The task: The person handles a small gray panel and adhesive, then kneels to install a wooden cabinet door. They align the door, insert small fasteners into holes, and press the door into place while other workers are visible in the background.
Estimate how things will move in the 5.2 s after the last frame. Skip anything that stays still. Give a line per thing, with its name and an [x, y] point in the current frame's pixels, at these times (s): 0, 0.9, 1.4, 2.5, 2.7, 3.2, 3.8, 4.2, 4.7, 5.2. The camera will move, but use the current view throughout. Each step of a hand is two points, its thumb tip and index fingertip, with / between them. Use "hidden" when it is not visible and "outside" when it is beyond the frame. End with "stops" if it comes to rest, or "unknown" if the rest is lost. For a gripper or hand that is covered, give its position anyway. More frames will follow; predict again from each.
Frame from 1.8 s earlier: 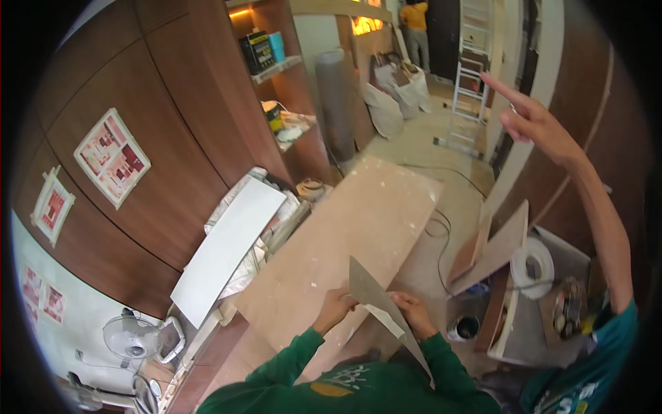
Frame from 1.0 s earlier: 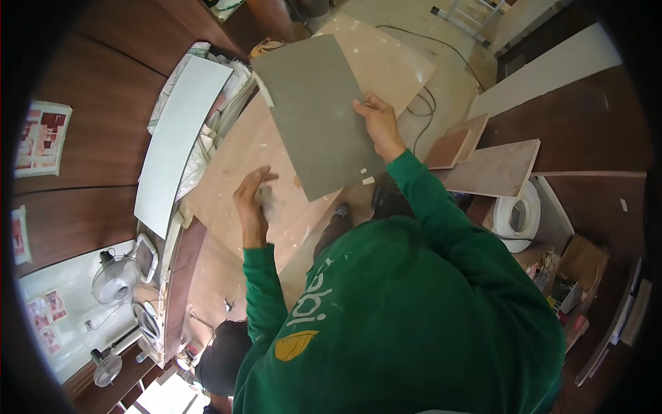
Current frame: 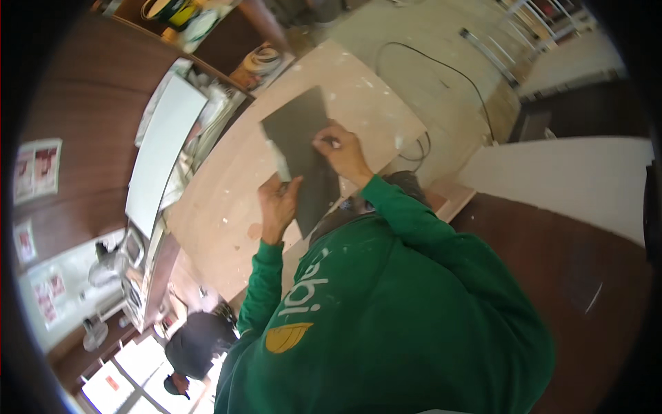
small gray laminate panel: [306, 157] [370, 58] [320, 104] [316, 101] [310, 98] [281, 98] [313, 95] [327, 96] [351, 131] [318, 123]
crumpled clear plastic scrap: hidden hidden hidden hidden hidden hidden hidden hidden [375, 83] [357, 15]
left hand: [299, 179]/[295, 174] [418, 21]/[412, 26] [357, 65]/[353, 77] [332, 44]/[332, 48] [325, 41]/[326, 47] [300, 36]/[306, 38] [333, 34]/[336, 36] [352, 42]/[352, 43] [364, 93]/[361, 98] [329, 8]/[329, 32]
right hand: [315, 146]/[318, 141] [433, 20]/[424, 11] outside unknown

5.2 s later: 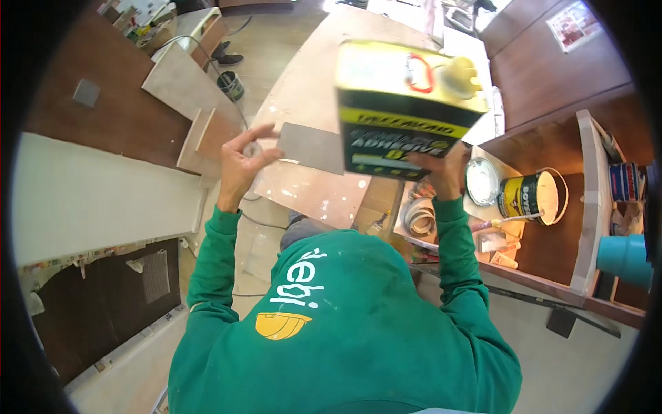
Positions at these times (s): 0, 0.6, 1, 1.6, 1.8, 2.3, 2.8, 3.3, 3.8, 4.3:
black and yellow contact adhesive tin: [405, 112] [289, 168] [269, 162] [270, 150] [273, 145] [275, 146] [280, 146] [277, 145] [272, 142] [265, 129]
left hand: [283, 152]/[273, 125] [270, 209]/[264, 173] [250, 187]/[241, 154] [254, 159]/[254, 135] [260, 152]/[259, 128] [265, 149]/[265, 128] [269, 149]/[269, 128] [263, 151]/[263, 128] [258, 152]/[256, 131] [252, 149]/[249, 120]
right hand: [410, 157]/[427, 121] [310, 200]/[314, 149] [290, 192]/[296, 172] [325, 194]/[329, 195] [327, 197]/[329, 198] [332, 231]/[333, 233] [335, 230]/[336, 230] [337, 232]/[339, 232] [331, 212]/[333, 210] [311, 149]/[318, 127]

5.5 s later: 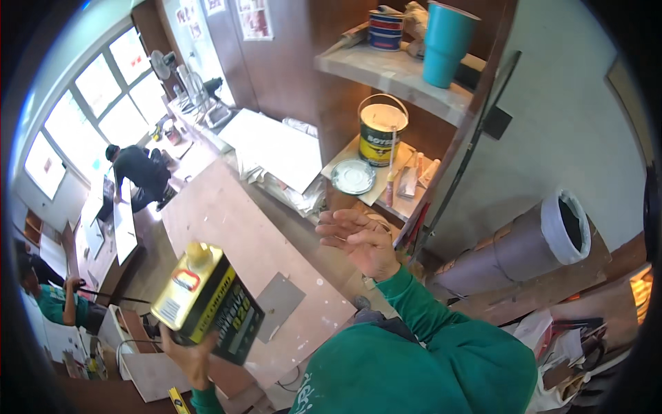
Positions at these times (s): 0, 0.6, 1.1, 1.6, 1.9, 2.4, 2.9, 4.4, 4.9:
black and yellow contact adhesive tin: [212, 305] [318, 16] [371, 30] [384, 55] hidden hidden hidden hidden [378, 39]
left hand: [211, 332]/[177, 309] [313, 2]/outside [375, 7]/[350, 5] [399, 4]/[379, 1] unknown
right hand: [353, 241]/[336, 214] [422, 225]/[409, 205] [432, 219]/[417, 202] [415, 210]/[400, 195] [406, 212]/[385, 201] [336, 252]/[317, 252] [320, 314]/[310, 308] [320, 279]/[313, 281] [322, 284]/[315, 286]

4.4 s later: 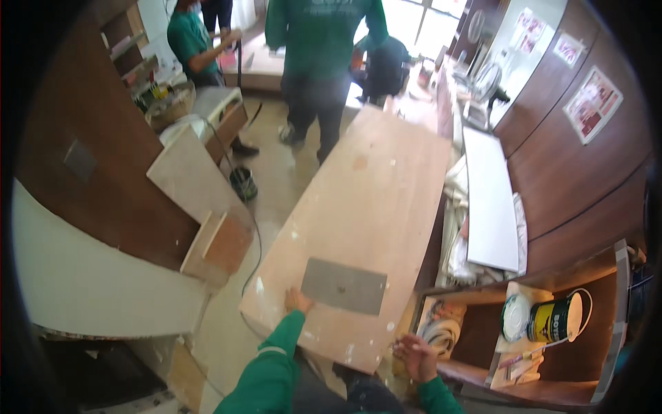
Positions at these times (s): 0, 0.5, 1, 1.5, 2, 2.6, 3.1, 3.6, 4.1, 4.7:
small gray laminate panel: [343, 287] [343, 287] [343, 287] [329, 297] [188, 254] [164, 209] [216, 137] [289, 63] [353, 44] [395, 35]
crumpled clear plastic scrap: hidden hidden hidden [292, 337] [160, 308] [134, 268] [174, 184] [250, 85] [319, 44] [368, 29]
left hand: [312, 301]/[295, 289] [322, 299]/[308, 294] [321, 302]/[303, 296] [302, 316]/[302, 315] [162, 285]/[160, 284] [138, 240]/[133, 242] [182, 163]/[180, 163] [259, 73]/[259, 73] [330, 40]/[329, 40] [381, 29]/[381, 31]
right hand: [415, 347]/[406, 337] [410, 352]/[401, 341] [398, 306]/[392, 298] [380, 310]/[371, 299] [299, 294]/[296, 274] [229, 184]/[230, 170] [293, 90]/[290, 80] [355, 48]/[355, 45] [400, 50]/[405, 51] [437, 37]/[442, 41]

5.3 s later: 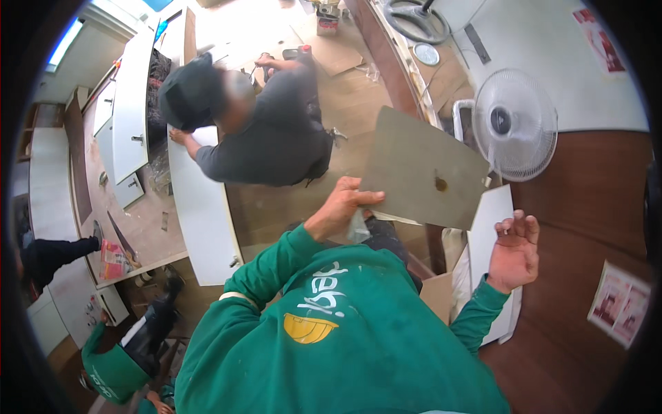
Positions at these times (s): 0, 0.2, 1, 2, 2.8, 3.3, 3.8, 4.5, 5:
small gray laminate panel: [424, 171] [420, 107] outside outside outside outside outside outside outside
crumpled clear plastic scrap: [358, 227] [368, 181] [293, 6] outside outside outside outside outside outside
left hand: [382, 196]/[384, 197] [374, 143]/[372, 140] outside outside outside outside outside outside outside
right hand: [531, 254]/[530, 215] [541, 170]/[529, 134] outside outside outside outside outside outside outside

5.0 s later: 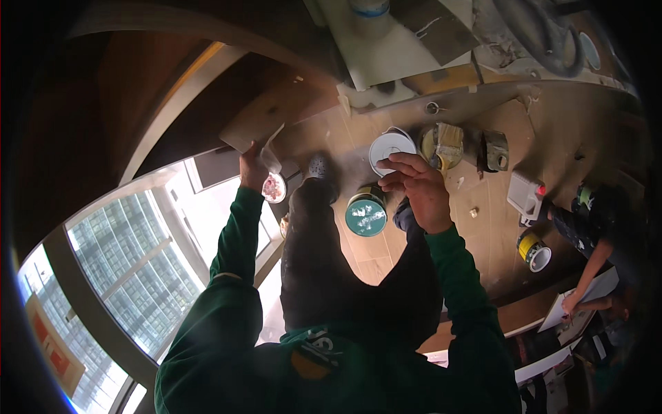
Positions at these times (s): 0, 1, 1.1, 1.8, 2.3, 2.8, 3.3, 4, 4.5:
small gray laminate panel: [269, 114] [311, 95] [308, 96] [315, 98] stops
crumpled clear plastic scrap: [270, 159] [329, 134] [328, 134] hidden hidden hidden hidden [266, 209] [288, 130]
left hand: [263, 149]/[261, 141] [323, 116]/[327, 114] [324, 117]/[328, 115] [325, 182]/[321, 180] [336, 197]/[333, 196] [338, 203]/[336, 202] [337, 218]/[338, 215] [261, 217]/[258, 210] [280, 135]/[278, 131]
right hand: [408, 182]/[393, 156] [376, 172]/[362, 154] [376, 171]/[362, 153] [390, 159]/[373, 137] [372, 166]/[355, 148] [375, 155]/[360, 142] [370, 149]/[348, 135] [337, 214]/[312, 195] [364, 184]/[347, 164]

